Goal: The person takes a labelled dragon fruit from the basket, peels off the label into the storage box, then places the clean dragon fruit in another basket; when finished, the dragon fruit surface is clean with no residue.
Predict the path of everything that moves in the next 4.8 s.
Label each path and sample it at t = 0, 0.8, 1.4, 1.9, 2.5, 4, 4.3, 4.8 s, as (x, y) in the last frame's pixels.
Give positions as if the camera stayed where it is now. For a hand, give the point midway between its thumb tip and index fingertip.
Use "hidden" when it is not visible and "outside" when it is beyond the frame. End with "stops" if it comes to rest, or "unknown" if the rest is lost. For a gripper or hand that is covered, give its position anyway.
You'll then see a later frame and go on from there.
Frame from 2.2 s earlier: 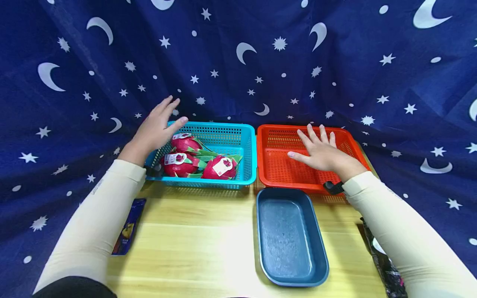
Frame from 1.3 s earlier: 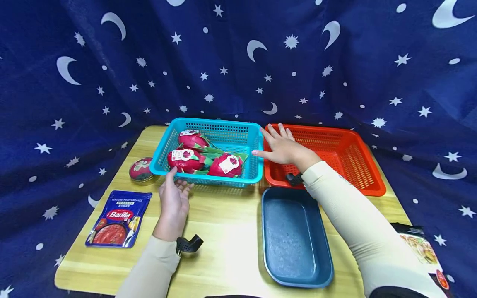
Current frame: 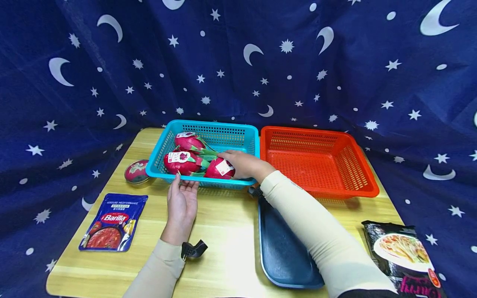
pink dragon fruit: (221, 169) (215, 158) (211, 184) (214, 220) (211, 224) (218, 223) stops
white and pink fruit label: (224, 167) (221, 154) (217, 179) (217, 215) (213, 218) (220, 218) stops
left hand: (182, 176) (182, 175) (182, 175) (184, 175) (184, 177) (185, 177) (185, 178) (193, 183)
right hand: (227, 167) (221, 158) (217, 187) (221, 224) (218, 226) (227, 223) stops

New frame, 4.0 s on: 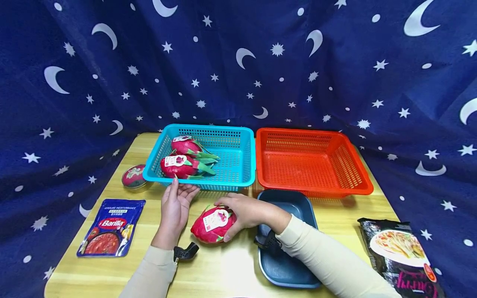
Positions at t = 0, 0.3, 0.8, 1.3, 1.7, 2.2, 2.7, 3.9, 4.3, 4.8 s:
white and pink fruit label: (216, 219) (216, 219) (215, 219) (213, 211) (216, 215) (213, 234) (269, 202) (276, 218) stops
left hand: (182, 180) (181, 181) (189, 186) (219, 213) (225, 219) stops
right hand: (223, 224) (223, 223) (223, 224) (222, 218) (222, 210) (225, 228) (279, 202) (305, 202) (336, 198) (342, 196)

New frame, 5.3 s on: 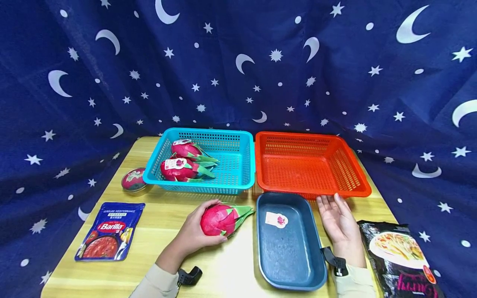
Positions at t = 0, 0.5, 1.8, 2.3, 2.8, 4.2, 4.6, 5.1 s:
pink dragon fruit: (220, 221) (214, 216) (241, 175) (278, 152) (286, 154) (279, 156) stops
left hand: (226, 221) (217, 216) (245, 174) (281, 152) (290, 153) (275, 149) (221, 193) (187, 187)

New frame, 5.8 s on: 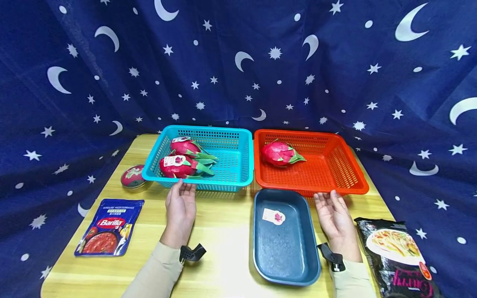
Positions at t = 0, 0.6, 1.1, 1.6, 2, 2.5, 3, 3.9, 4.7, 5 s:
pink dragon fruit: (178, 167) (178, 167) (178, 167) (178, 167) (178, 167) (178, 167) (178, 168) (184, 164) (190, 159) (196, 173)
white and pink fruit label: (174, 161) (174, 161) (174, 161) (174, 161) (174, 161) (174, 161) (174, 161) (174, 158) (182, 149) (190, 162)
right hand: (340, 193) (340, 193) (339, 195) (331, 195) (281, 174) (206, 163) (198, 167) (198, 159) (210, 154) (222, 168)

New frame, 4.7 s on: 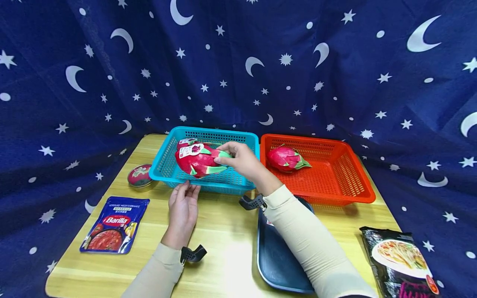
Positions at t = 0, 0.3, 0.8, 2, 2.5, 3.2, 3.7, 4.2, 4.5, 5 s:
pink dragon fruit: (198, 161) (205, 174) (208, 211) (211, 220) stops
white and pink fruit label: (192, 150) (199, 163) (202, 201) (208, 209) (209, 209) (209, 209) (209, 209) (272, 213) (274, 237) (279, 239)
left hand: (189, 184) (189, 186) (190, 184) (191, 184) (200, 196) (218, 212) stops
right hand: (218, 156) (230, 171) (233, 204) (238, 220) (238, 221) (235, 215) (220, 208) (280, 213) (287, 237) (296, 240)

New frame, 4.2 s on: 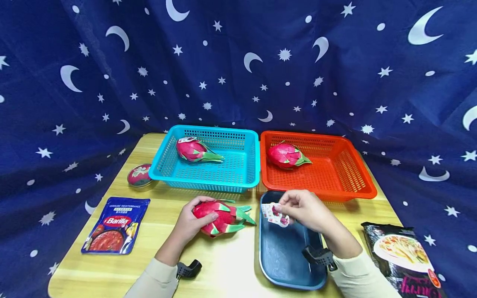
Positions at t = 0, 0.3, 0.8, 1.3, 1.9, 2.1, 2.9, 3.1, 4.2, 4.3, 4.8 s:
pink dragon fruit: (215, 219) (216, 218) (216, 218) (216, 217) (216, 218) (216, 219) (207, 217) (208, 207) (296, 175) (296, 175) (291, 176)
white and pink fruit label: (273, 211) (275, 235) (281, 237) stops
left hand: (219, 210) (220, 209) (219, 209) (219, 209) (219, 210) (219, 211) (211, 211) (215, 197) (307, 171) (305, 170) (279, 163)
right hand: (282, 211) (288, 235) (298, 237) (321, 208) (340, 193) (342, 194) stops

